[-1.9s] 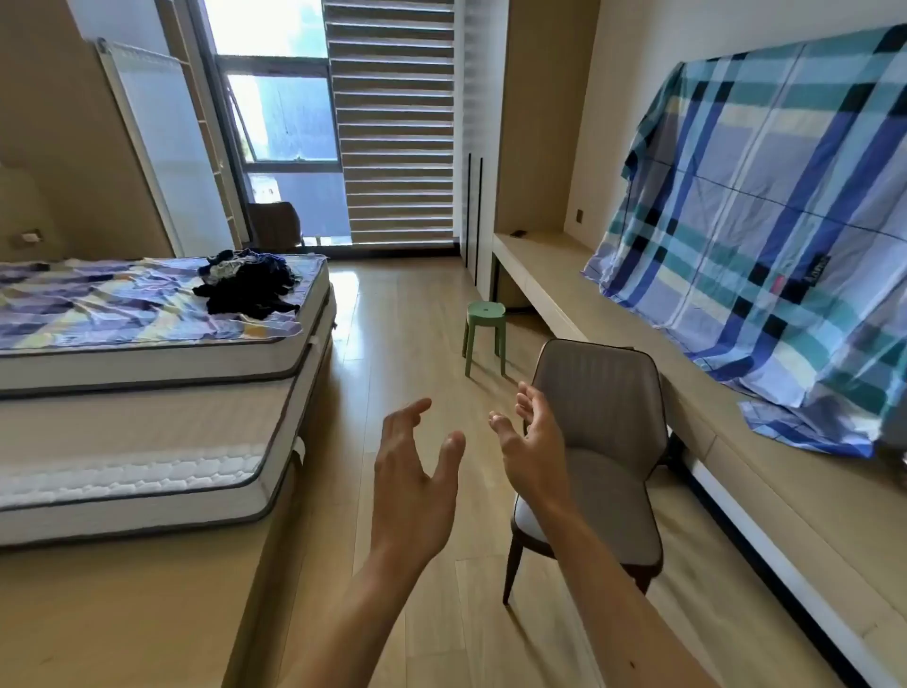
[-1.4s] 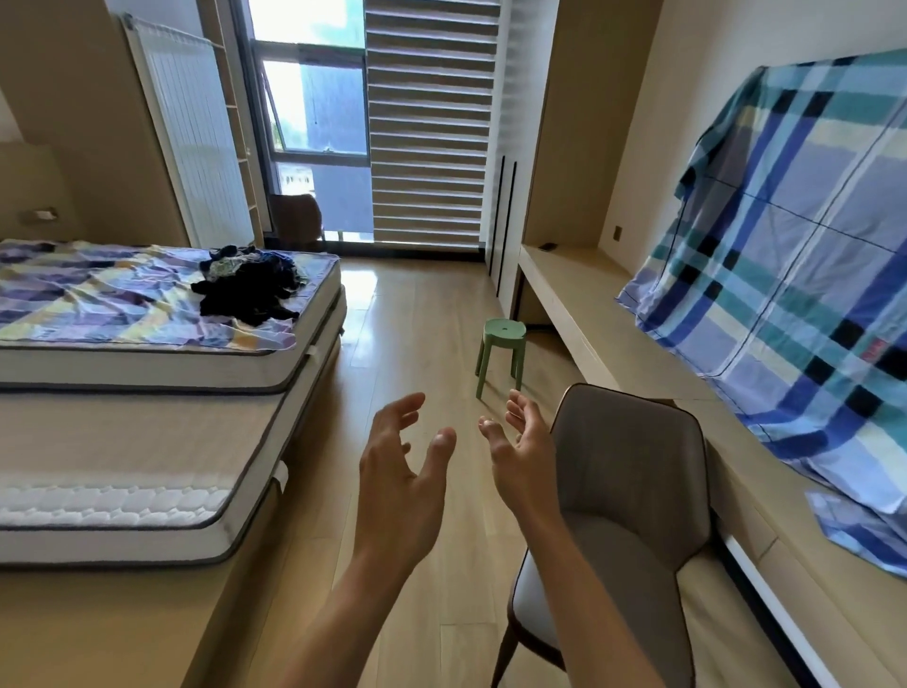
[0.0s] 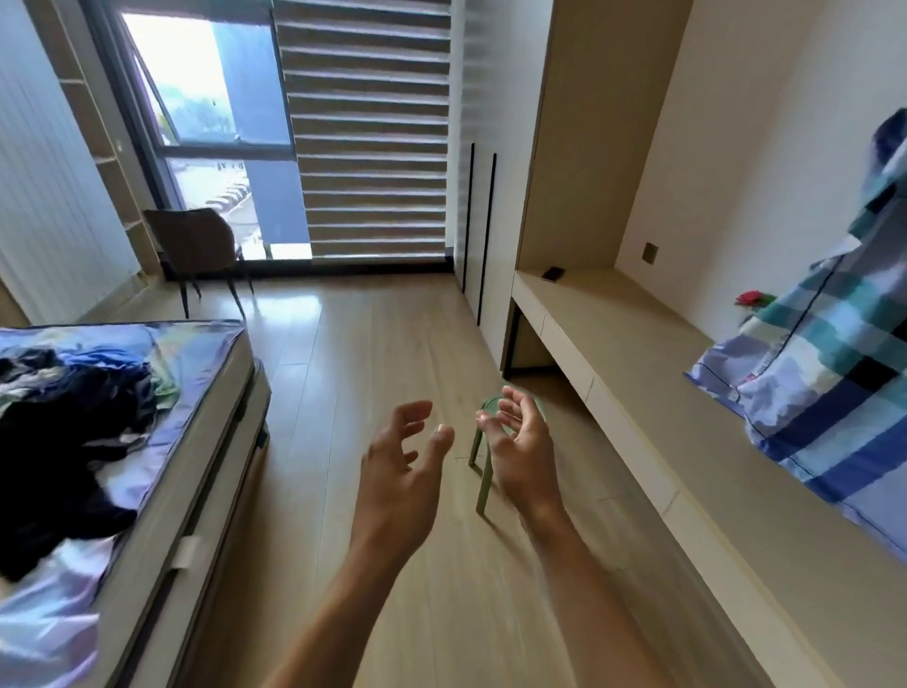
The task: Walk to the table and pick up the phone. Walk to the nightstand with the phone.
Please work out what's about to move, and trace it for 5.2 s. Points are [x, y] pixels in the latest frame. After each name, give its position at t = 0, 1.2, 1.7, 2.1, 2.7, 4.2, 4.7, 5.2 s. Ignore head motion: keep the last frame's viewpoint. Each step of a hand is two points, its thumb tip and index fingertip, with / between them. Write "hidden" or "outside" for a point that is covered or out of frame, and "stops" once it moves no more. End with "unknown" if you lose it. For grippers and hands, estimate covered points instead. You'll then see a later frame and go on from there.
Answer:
black smartphone: [553, 274] [553, 274] [553, 274] [553, 274] [553, 270] [499, 258] [421, 235] [354, 228]
left hand: [446, 420]/[438, 398] [459, 207]/[460, 205] [485, 199]/[486, 201] [502, 196]/[504, 199] [519, 206]/[520, 208] [483, 211]/[484, 214] [397, 206]/[398, 208] [335, 207]/[335, 210]
right hand: [483, 408]/[505, 385] [478, 228]/[489, 228] [500, 221]/[509, 223] [519, 228]/[527, 233] [542, 257]/[558, 261] [499, 234]/[491, 247] [415, 217]/[418, 226] [347, 208]/[351, 225]

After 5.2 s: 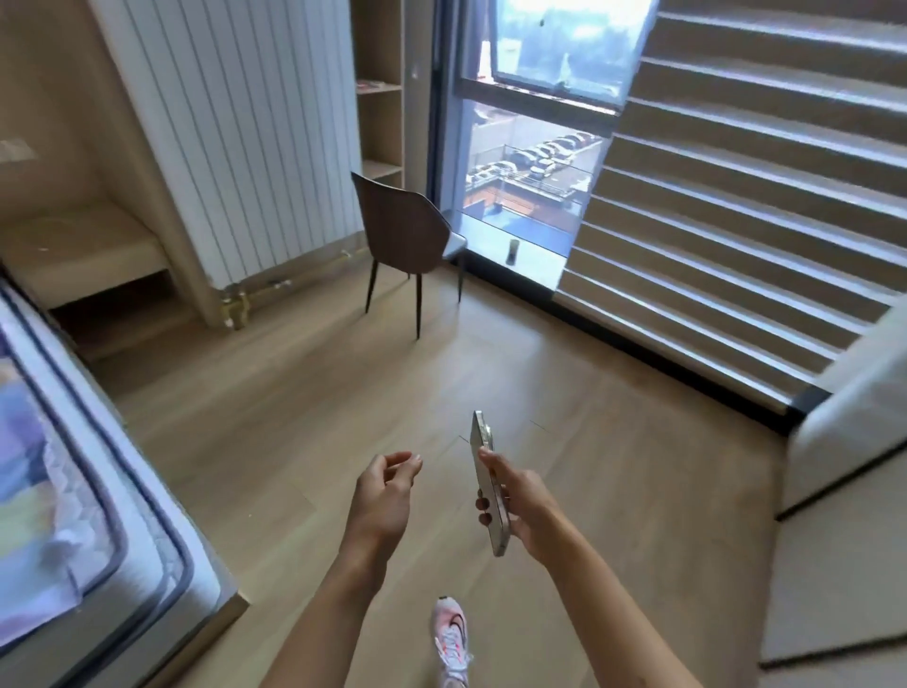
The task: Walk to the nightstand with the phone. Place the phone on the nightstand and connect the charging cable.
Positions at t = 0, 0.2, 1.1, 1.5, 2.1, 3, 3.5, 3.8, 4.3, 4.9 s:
black smartphone: [489, 482] [439, 405] [282, 236] [221, 204] [110, 167] [29, 157] outside [3, 186] [11, 208] [15, 236]
left hand: [413, 456]/[418, 454] [372, 371]/[375, 372] [212, 201]/[219, 207] [157, 172]/[161, 179] [57, 144]/[58, 147] outside outside outside/[8, 194] [12, 198]/[20, 211] [30, 230]/[12, 238]
right hand: [476, 454]/[475, 485] [427, 374]/[428, 402] [264, 210]/[274, 237] [203, 181]/[215, 206] [88, 146]/[105, 168] [15, 142]/[19, 154] outside outside [1, 196]/[8, 210] [40, 237]/[42, 238]

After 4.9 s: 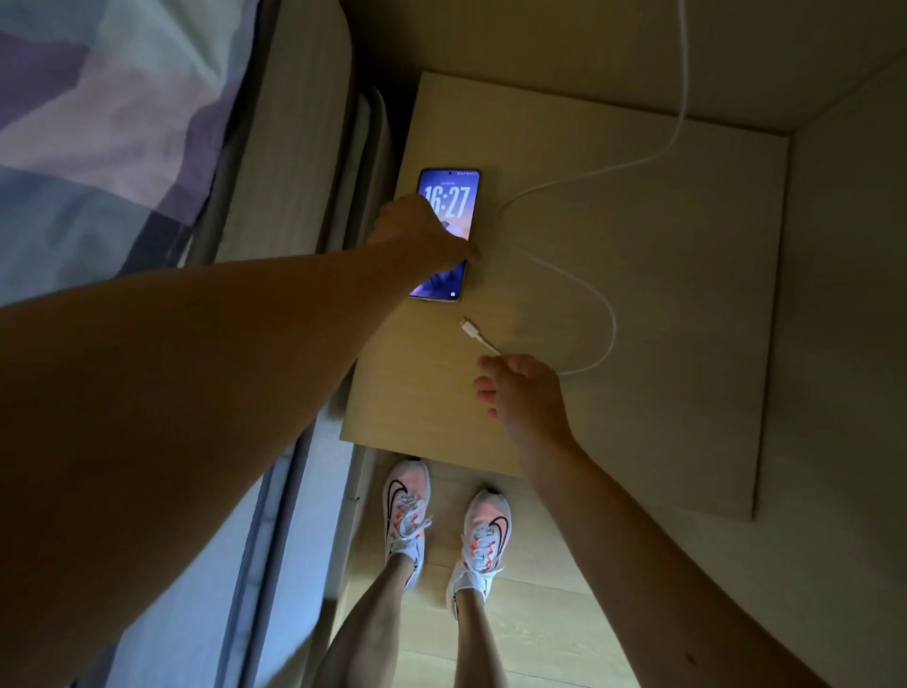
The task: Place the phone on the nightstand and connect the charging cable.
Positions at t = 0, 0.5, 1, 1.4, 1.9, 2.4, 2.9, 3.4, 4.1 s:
white charging cable: [513, 241] [513, 241] [513, 241] [520, 251] [502, 255] [501, 254] [495, 249] stops
left hand: [486, 253]/[436, 232] [478, 256]/[414, 216] [432, 213]/[401, 227] [404, 231]/[407, 255] [405, 233]/[407, 253] [411, 234]/[409, 248] [480, 245]/[417, 218] [480, 264]/[419, 215] [477, 266]/[431, 219]
right hand: [478, 359]/[478, 364] [468, 381]/[469, 383] [467, 365]/[481, 351] [476, 342]/[485, 342] [446, 336]/[450, 340] [440, 321]/[444, 325] [442, 318]/[447, 326] [441, 312]/[447, 322] [444, 306]/[447, 320]

